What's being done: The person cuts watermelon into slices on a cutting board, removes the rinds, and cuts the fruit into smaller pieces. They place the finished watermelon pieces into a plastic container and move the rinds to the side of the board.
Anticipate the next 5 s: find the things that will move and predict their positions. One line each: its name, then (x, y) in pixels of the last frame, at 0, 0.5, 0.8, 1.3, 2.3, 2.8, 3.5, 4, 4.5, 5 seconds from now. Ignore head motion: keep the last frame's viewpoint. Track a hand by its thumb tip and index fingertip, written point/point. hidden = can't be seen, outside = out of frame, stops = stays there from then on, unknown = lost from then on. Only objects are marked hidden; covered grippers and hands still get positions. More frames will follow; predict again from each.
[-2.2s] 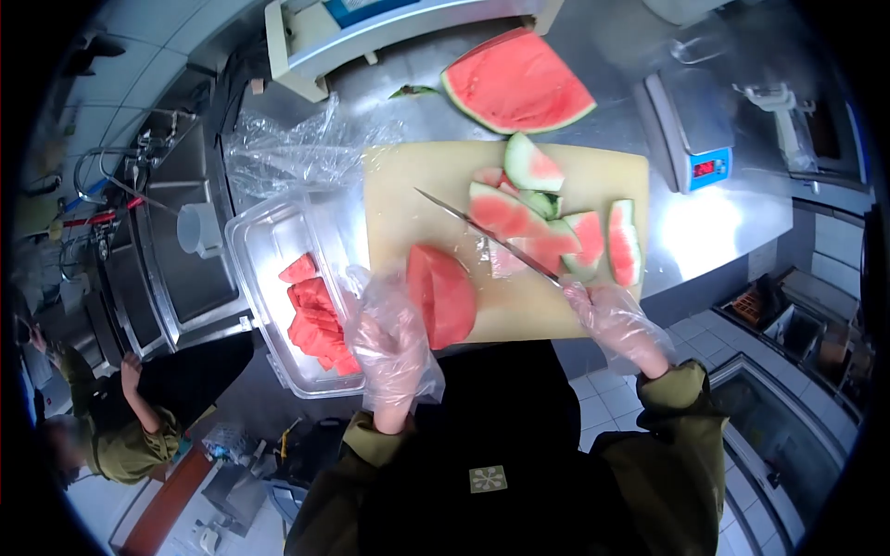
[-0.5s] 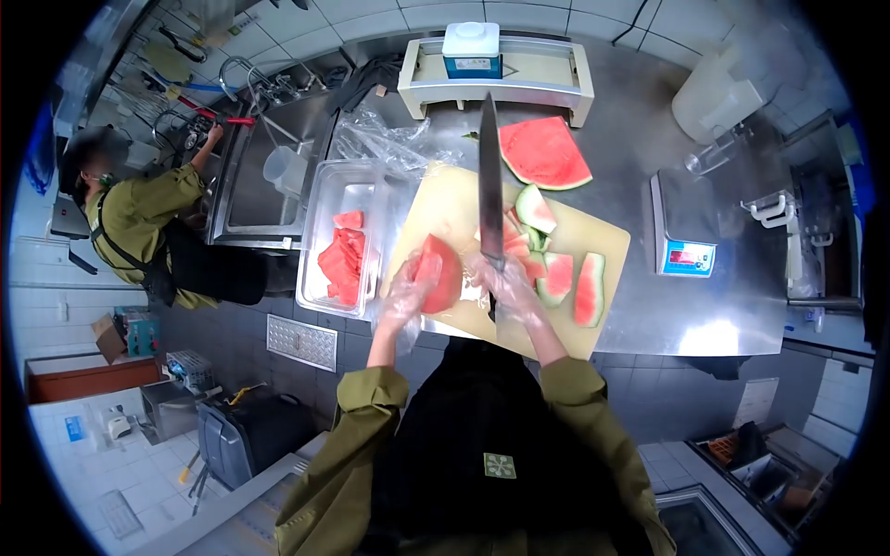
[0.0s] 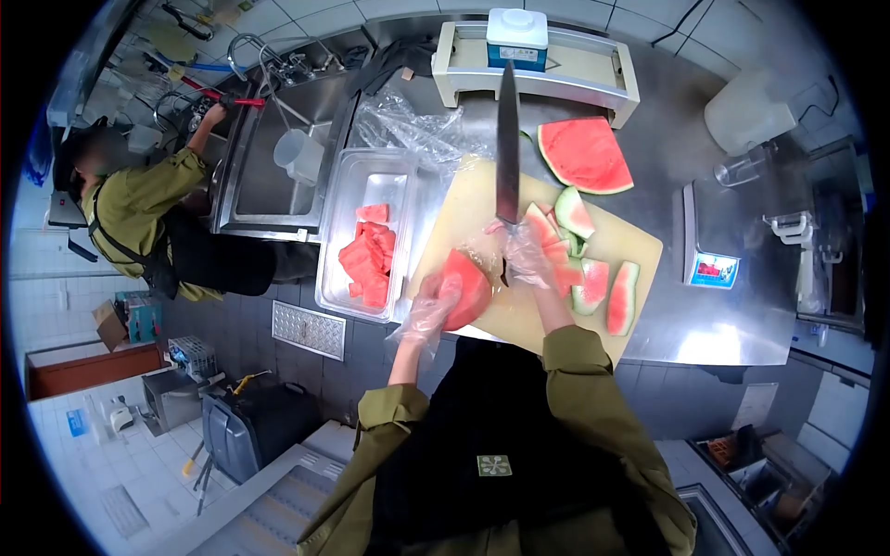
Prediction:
large kitchen knife: (508, 167) (535, 261) (511, 247) (457, 256) (500, 272) (494, 265) (487, 262) (493, 268) (474, 266) (468, 269)
peeled watermelon chunk: (463, 289) (485, 262) (485, 262) (485, 262) (483, 260) (479, 260) (476, 264) (474, 262) (484, 263) (485, 263)
flat pink rind strip: (562, 275) (543, 269) stops
left hand: (458, 286)/(448, 271) (438, 242)/(440, 225) (395, 240)/(408, 206) (401, 225)/(424, 216) (461, 261)/(460, 249) (461, 261)/(460, 250) (452, 268)/(450, 260) (449, 268)/(449, 262) stops
right hand: (492, 231)/(490, 233) (530, 321)/(523, 332) (464, 324)/(466, 324) (454, 334)/(453, 329) (503, 326)/(504, 334) (499, 331)/(495, 340) (499, 327)/(483, 349) (496, 323)/(489, 346) (482, 318)/(472, 346) (480, 323)/(466, 353)

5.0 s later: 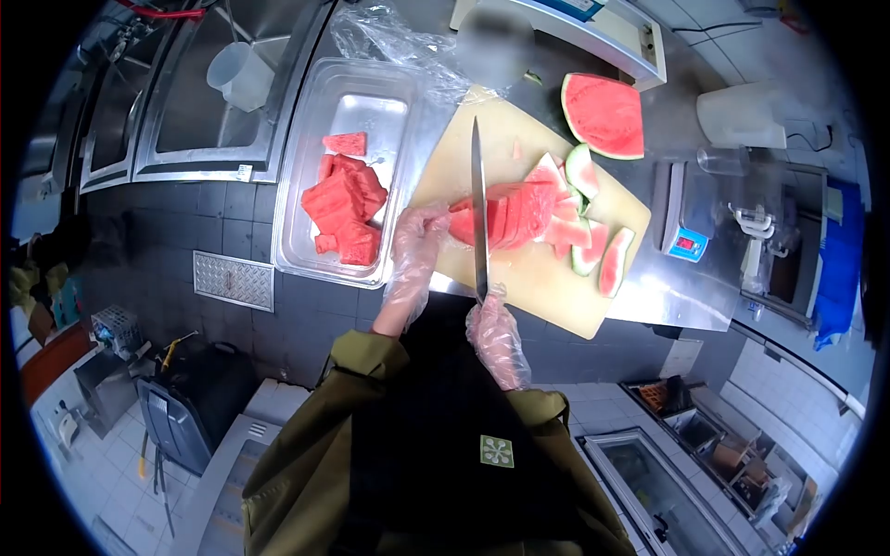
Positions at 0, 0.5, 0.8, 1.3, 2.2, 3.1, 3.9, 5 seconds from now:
large kitchen knife: (480, 222) (483, 226) (469, 228) (474, 240) (583, 224) (579, 193) (490, 219) (475, 220)
peeled watermelon chunk: (498, 217) (498, 217) (495, 217) (498, 216) (516, 218) (525, 210) (491, 213) (474, 210)
small watermelon end piece: hidden hidden hidden hidden (414, 229) (381, 112) stops
left hand: (445, 221)/(441, 213) (441, 224)/(438, 216) (440, 224)/(436, 215) (440, 223)/(439, 216) (454, 223)/(431, 200) (516, 219)/(473, 187) (489, 219)/(455, 153) (481, 233)/(436, 187)
right hand: (495, 287)/(477, 322) (494, 289)/(476, 327) (487, 294)/(471, 328) (495, 308)/(492, 338) (579, 303)/(575, 305) (557, 261)/(552, 261) (512, 287)/(509, 300) (504, 274)/(505, 284)

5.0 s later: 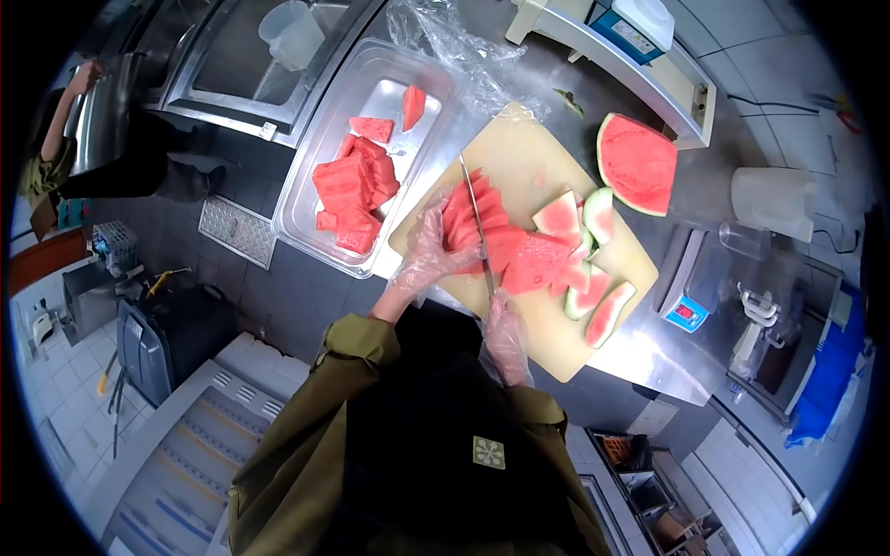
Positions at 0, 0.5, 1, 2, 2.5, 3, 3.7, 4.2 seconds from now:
large kitchen knife: (480, 236) (506, 208) (552, 235) (608, 277) (618, 275) (612, 275) (614, 290) (525, 273)
peeled watermelon chunk: (480, 227) (501, 231) (495, 221) hidden hidden hidden hidden hidden
bunch of cut watermelon pieces: (463, 229) (484, 254) (479, 226) (381, 141) stops
bunch of cut watermelon pieces: (489, 206) (489, 206) (489, 206) (535, 201) (534, 221) (458, 151) (405, 103) (405, 103)
stack of flat watermelon slices: (535, 263) (535, 263) (535, 263) (535, 263) (535, 263) (535, 263) (541, 286) (500, 273)
left hand: (481, 251)/(449, 194) (490, 272)/(509, 223) (495, 246)/(491, 190) (549, 237)/(540, 184) (539, 242)/(545, 207) (470, 141)/(468, 106) (532, 298)/(532, 251) (500, 269)/(493, 254)
right hand: (494, 297)/(493, 307) (492, 294)/(505, 282) (559, 298)/(517, 312) (594, 335)/(558, 350) (603, 333)/(564, 346) (601, 333)/(561, 346) (598, 345)/(561, 358) (531, 343)/(513, 358)

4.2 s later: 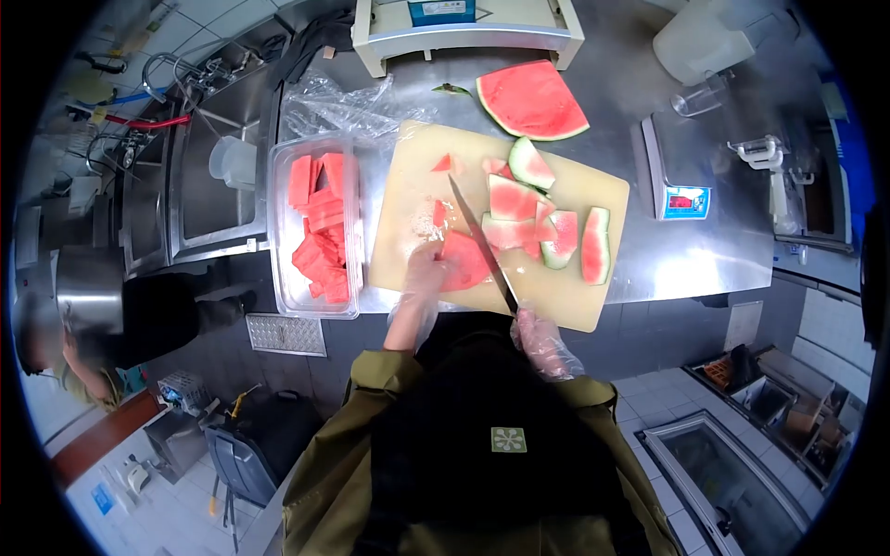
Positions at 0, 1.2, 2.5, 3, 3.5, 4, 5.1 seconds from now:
large kitchen knife: (485, 250) (521, 243) (557, 238) (565, 241) (413, 192) (389, 217) (636, 97)
stack of flat watermelon slices: (463, 261) (458, 229) (308, 180) (308, 180) (308, 180) (308, 180) hidden
left hand: (461, 258)/(454, 249) (463, 226)/(449, 222) (420, 164)/(415, 153) (363, 162)/(367, 168) (329, 218)/(341, 180) (390, 196)/(403, 174) (463, 74)/(488, 78)
right hand: (522, 308)/(516, 329) (547, 299)/(534, 333) (577, 297)/(552, 331) (575, 300)/(550, 327) (403, 287)/(409, 289) (415, 304)/(415, 292) (584, 120)/(585, 118)

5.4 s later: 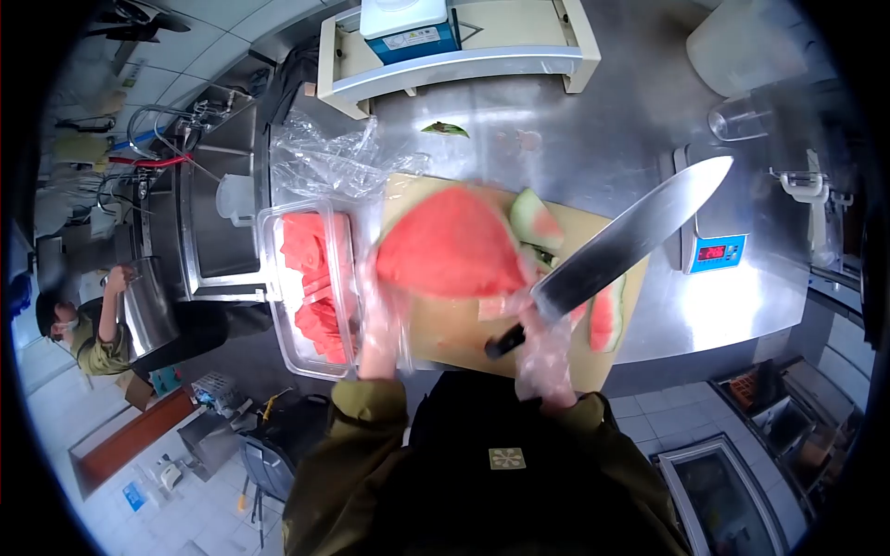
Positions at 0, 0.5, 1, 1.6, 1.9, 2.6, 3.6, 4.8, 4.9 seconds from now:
large kitchen knife: (612, 250) (545, 278) (571, 236) (490, 311) (476, 302) (478, 289) (473, 294) (497, 284) (499, 280)
large watermelon wedge with rind: (451, 247) (421, 310) (422, 309) (465, 298) (463, 299) (472, 291) (471, 287) (453, 335) (447, 333)
pink triangular rind slice: (512, 266) (512, 266) (543, 232) (556, 233) stops
flat pink rind strip: (504, 300) (498, 299) (520, 287) (548, 269) stops
left hand: (367, 252)/(389, 229) (348, 321)/(358, 297) (351, 323)/(374, 299) (395, 312)/(420, 291) (392, 312)/(416, 293) (400, 311)/(418, 292) (439, 208)/(432, 203) (424, 309)/(439, 297) (412, 308)/(429, 295)
right hand: (522, 298)/(522, 293) (492, 339)/(490, 331) (515, 294)/(518, 263) (509, 387)/(499, 403) (501, 377)/(494, 396) (497, 346)/(505, 354) (506, 333)/(515, 346) (496, 348)/(502, 341) (486, 349)/(492, 341)

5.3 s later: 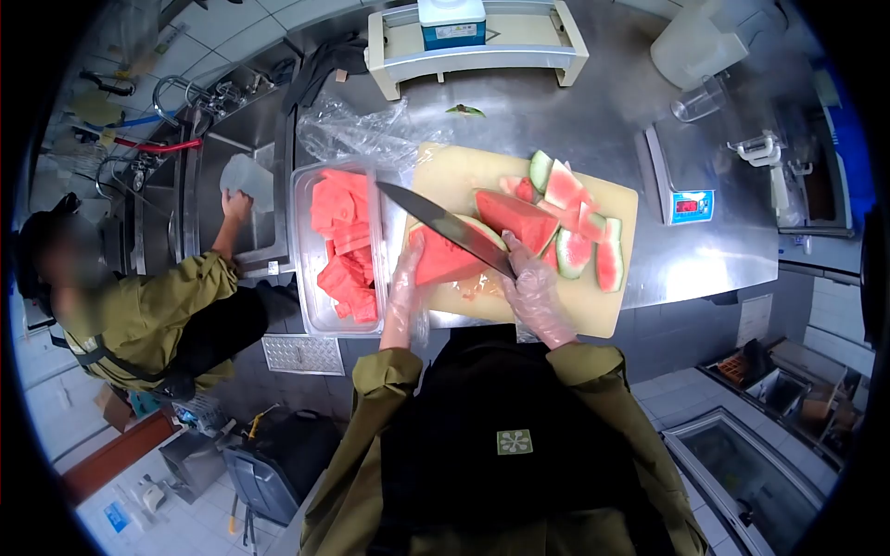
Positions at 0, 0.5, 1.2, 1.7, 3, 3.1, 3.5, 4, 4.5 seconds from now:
large kitchen knife: (459, 234) (515, 193) (536, 276) (506, 263) (485, 266) (474, 283) (454, 298) (468, 283) (484, 251)
large watermelon wedge with rind: (452, 253) (455, 247) (464, 254) (468, 249) (465, 261) (466, 262) (474, 262) (468, 267) (467, 265)
left hand: (417, 237)/(429, 230) (417, 237)/(426, 233) (446, 239)/(442, 245) (456, 237)/(439, 237) (451, 281)/(433, 254) (444, 281)/(428, 258) (430, 277)/(419, 261) (439, 273)/(435, 264) (441, 270)/(433, 264)
right hand: (503, 271)/(511, 236) (505, 259)/(503, 256) (544, 304)/(553, 312) (549, 321)/(556, 326) (511, 324)/(517, 328) (505, 337)/(511, 344) (487, 347)/(501, 351) (482, 335)/(493, 347) (486, 308)/(494, 328)

